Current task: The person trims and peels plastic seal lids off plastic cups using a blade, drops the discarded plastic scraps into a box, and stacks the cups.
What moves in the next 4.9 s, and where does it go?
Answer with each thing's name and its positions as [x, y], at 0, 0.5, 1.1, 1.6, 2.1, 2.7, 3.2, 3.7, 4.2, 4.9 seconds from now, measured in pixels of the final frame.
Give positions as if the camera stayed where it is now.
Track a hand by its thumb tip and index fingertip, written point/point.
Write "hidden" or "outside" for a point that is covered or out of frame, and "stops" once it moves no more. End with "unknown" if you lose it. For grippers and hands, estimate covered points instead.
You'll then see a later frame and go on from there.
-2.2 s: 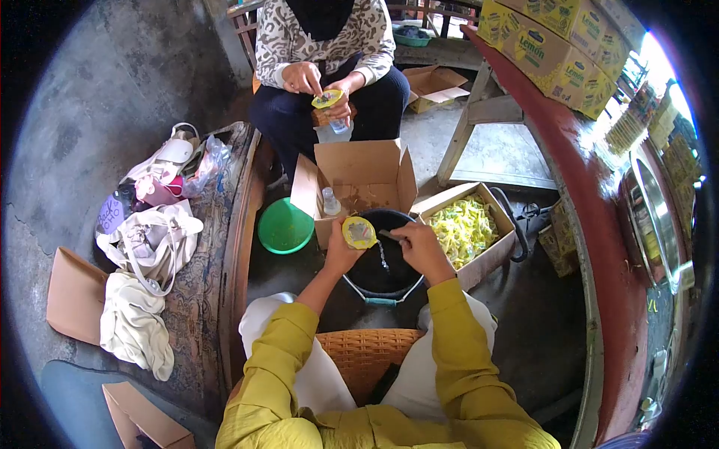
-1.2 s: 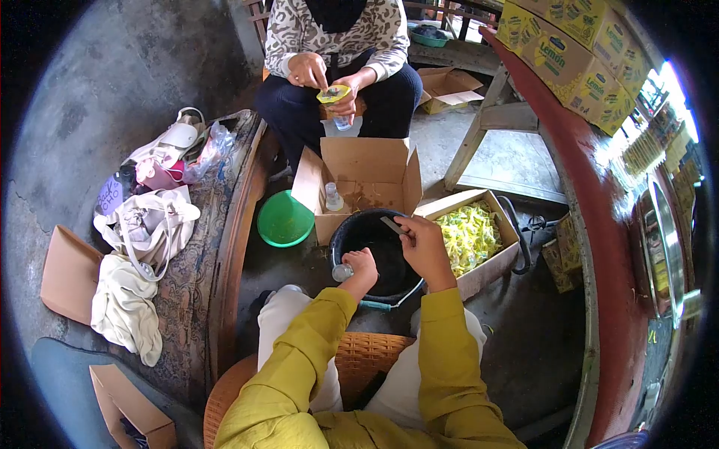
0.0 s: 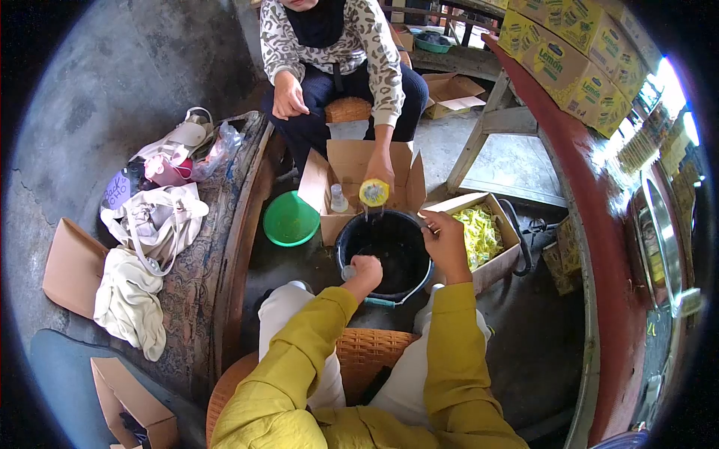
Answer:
clear plastic cup with yellow rim: [351, 272] [355, 258] [357, 233] [361, 233] [356, 231] [349, 232] [350, 231] [351, 250] [357, 245] [356, 243]
flat metal blade: [427, 222] [422, 220] [394, 219] [380, 223] [377, 227] [371, 227] [372, 228] stops
yellow plastic seal lid: hidden [373, 239] [368, 217] [373, 225] [368, 223] [363, 221] [362, 221] [368, 230] [370, 225] [366, 231]
left hand: [368, 275]/[370, 271] [373, 250]/[359, 237] [370, 240]/[362, 213] [369, 245]/[365, 219] [365, 249]/[356, 212] [358, 249]/[350, 210] [358, 250]/[353, 214] [359, 264]/[369, 240] [366, 259]/[372, 223] [364, 263]/[367, 235]
right hand: [425, 231]/[422, 212] [425, 230]/[425, 210] [401, 227]/[396, 214] [399, 227]/[391, 223] [393, 231]/[382, 210] [389, 229]/[384, 210] [389, 230]/[386, 212] [391, 232]/[389, 209] [398, 230]/[397, 205] [393, 232]/[390, 205]

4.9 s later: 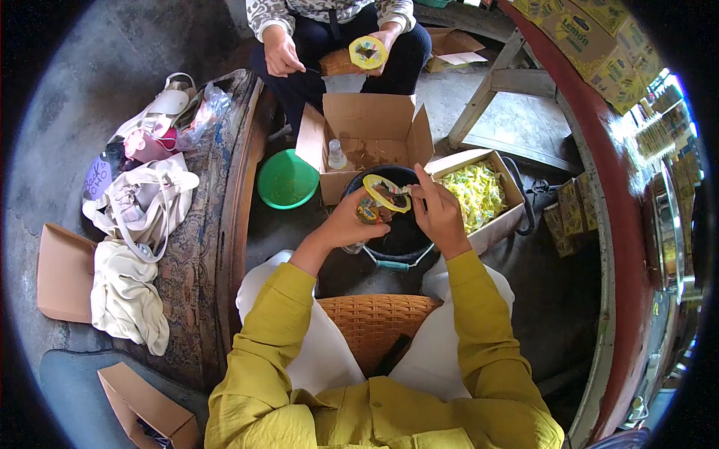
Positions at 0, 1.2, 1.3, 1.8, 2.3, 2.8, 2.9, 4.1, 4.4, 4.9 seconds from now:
clear plastic cup with yellow rim: [376, 207] [376, 200] [375, 201] [369, 223] [377, 221] [381, 201] [381, 201] [388, 228] [386, 216] [383, 217]
flat metal blade: [402, 192] [398, 191] [399, 192] [399, 201] [407, 196] [401, 192] [400, 192] [417, 194] [412, 191] [403, 197]
yellow plastic seal lid: [388, 193] [391, 183] [392, 185] [390, 201] [396, 194] [396, 191] [396, 191] [411, 200] [400, 193] [389, 202]
left hand: [387, 229]/[387, 197] [384, 222]/[382, 178] [386, 224]/[384, 182] [379, 237]/[395, 216] [381, 230]/[398, 214] [392, 221]/[385, 186] [393, 223]/[386, 189] [387, 224]/[409, 223] [390, 213]/[394, 192] [394, 238]/[395, 208]
right hand: [418, 194]/[419, 166] [420, 194]/[417, 170] [418, 195]/[415, 170] [416, 202]/[406, 182] [420, 204]/[411, 178] [425, 199]/[417, 168] [424, 200]/[416, 170] [423, 203]/[420, 177] [425, 194]/[418, 170] [427, 204]/[416, 179]

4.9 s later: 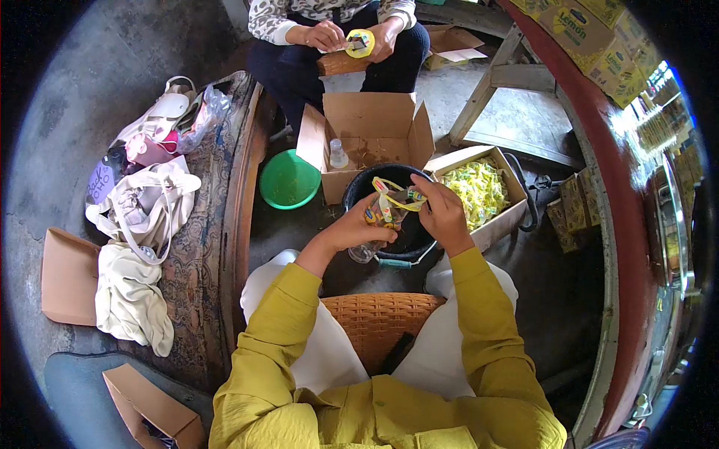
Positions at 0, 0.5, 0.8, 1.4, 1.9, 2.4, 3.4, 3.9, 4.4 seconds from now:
clear plastic cup with yellow rim: [383, 216] [381, 231] [380, 235] [381, 237] [389, 239] [388, 237] [395, 241] stops
flat metal blade: [403, 195] [402, 202] [400, 206] [396, 210] [413, 196] [432, 178] [407, 191] stops
yellow plastic seal lid: [389, 200] [382, 198] [386, 203] [402, 216] [432, 215] [454, 197] [435, 202] [434, 207] [434, 209]
left hand: [395, 236]/[396, 206] [387, 245]/[411, 230] [375, 249]/[413, 241] [358, 250]/[405, 253] [359, 251]/[409, 262] [368, 253]/[408, 258] [383, 255]/[413, 261] [385, 254]/[413, 261] [390, 256]/[416, 266]
right hand: [427, 201]/[415, 177] [422, 207]/[411, 194] [420, 212]/[412, 200] [409, 217]/[410, 203] [423, 201]/[424, 192] [431, 190]/[437, 176] [414, 209]/[415, 189] [413, 215]/[415, 194] [415, 205]/[417, 192]

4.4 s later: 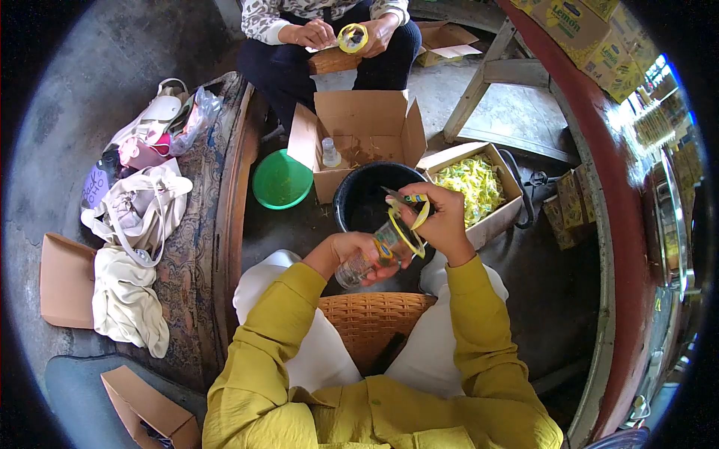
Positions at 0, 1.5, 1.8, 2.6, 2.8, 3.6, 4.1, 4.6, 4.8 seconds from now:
clear plastic cup with yellow rim: [383, 246] [364, 193] [340, 225] [335, 265] [339, 266] [350, 265] [370, 281] [351, 237] [348, 227]
flat metal blade: [394, 195] [477, 157] [425, 151] [374, 242] [372, 245] [367, 247] [379, 241] [467, 142] [476, 166]
left hand: [374, 257]/[403, 267] [363, 212]/[368, 176] [349, 261]/[336, 185] [350, 299]/[326, 227] [349, 300]/[324, 230] [361, 300]/[345, 233] [377, 328]/[381, 253] [363, 278]/[362, 221] [360, 265]/[357, 212]
right hand: [401, 205]/[403, 192] [473, 154]/[481, 144] [440, 160]/[441, 151] [405, 238]/[407, 237] [403, 235]/[420, 240] [394, 231]/[415, 229] [394, 235]/[423, 217] [470, 155]/[478, 134] [476, 173]/[484, 147]

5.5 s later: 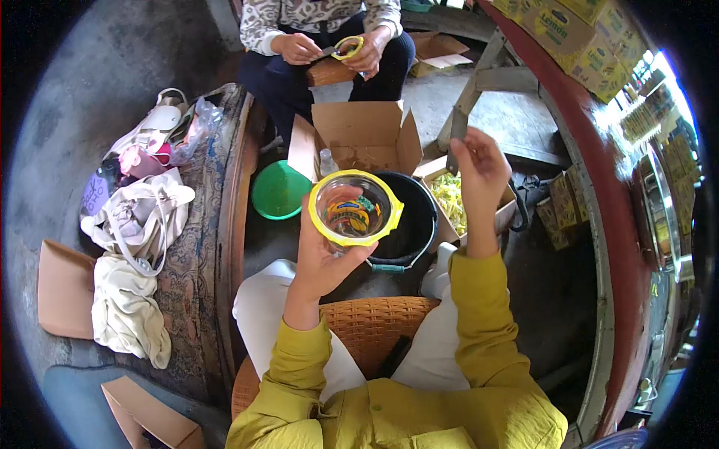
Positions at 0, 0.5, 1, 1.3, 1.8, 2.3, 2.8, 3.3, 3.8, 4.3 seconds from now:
clear plastic cup with yellow rim: [352, 211] [345, 208] [359, 232] [366, 235] [368, 234] [375, 235] [373, 244] [376, 250] [370, 234] [379, 242]
flat metal blade: [456, 139] [423, 217] [424, 226] [427, 223] [428, 225] [430, 217] [420, 218] [427, 212] [429, 221] [431, 220]
left hand: [373, 244]/[337, 185] [377, 246]/[329, 187] [403, 257]/[341, 195] [405, 256]/[347, 198] [406, 259]/[351, 199] [411, 265]/[363, 200] [402, 282]/[367, 212] [406, 293]/[379, 216] [399, 277]/[362, 202] [414, 268]/[375, 205]
right hand: [454, 145]/[463, 132] [414, 230]/[434, 212] [416, 237]/[433, 231] [422, 236]/[437, 229] [424, 239]/[438, 234] [425, 233]/[440, 227] [423, 237]/[433, 230] [426, 233]/[439, 219] [423, 239]/[440, 230] [424, 237]/[438, 231]

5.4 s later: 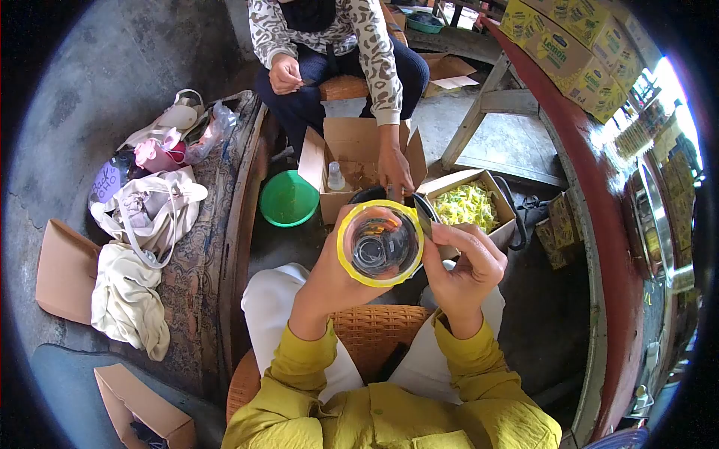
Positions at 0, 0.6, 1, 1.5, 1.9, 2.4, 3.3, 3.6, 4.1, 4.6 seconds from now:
clear plastic cup with yellow rim: [380, 244] [367, 239] [382, 250] [379, 227] [384, 230] [386, 236] [391, 242] [393, 249] [379, 234] [376, 234]
flat metal blade: [424, 218] [414, 222] [422, 214] [432, 220] [436, 223] [440, 218] [443, 222] [442, 220] [436, 230] [423, 239]
left hand: [401, 272]/[388, 218] [395, 268]/[375, 207] [405, 286]/[392, 219] [401, 265]/[376, 196] [411, 264]/[379, 199] [408, 272]/[384, 207] [409, 281]/[388, 210] [407, 286]/[395, 220] [407, 273]/[379, 204] [407, 266]/[372, 200]
right hand: [426, 234]/[435, 224] [416, 235]/[423, 223] [422, 234]/[431, 218] [426, 235]/[439, 226] [427, 238]/[443, 234] [432, 235]/[446, 227] [430, 237]/[448, 235] [431, 238]/[447, 230] [427, 243]/[443, 237] [419, 248]/[428, 244]

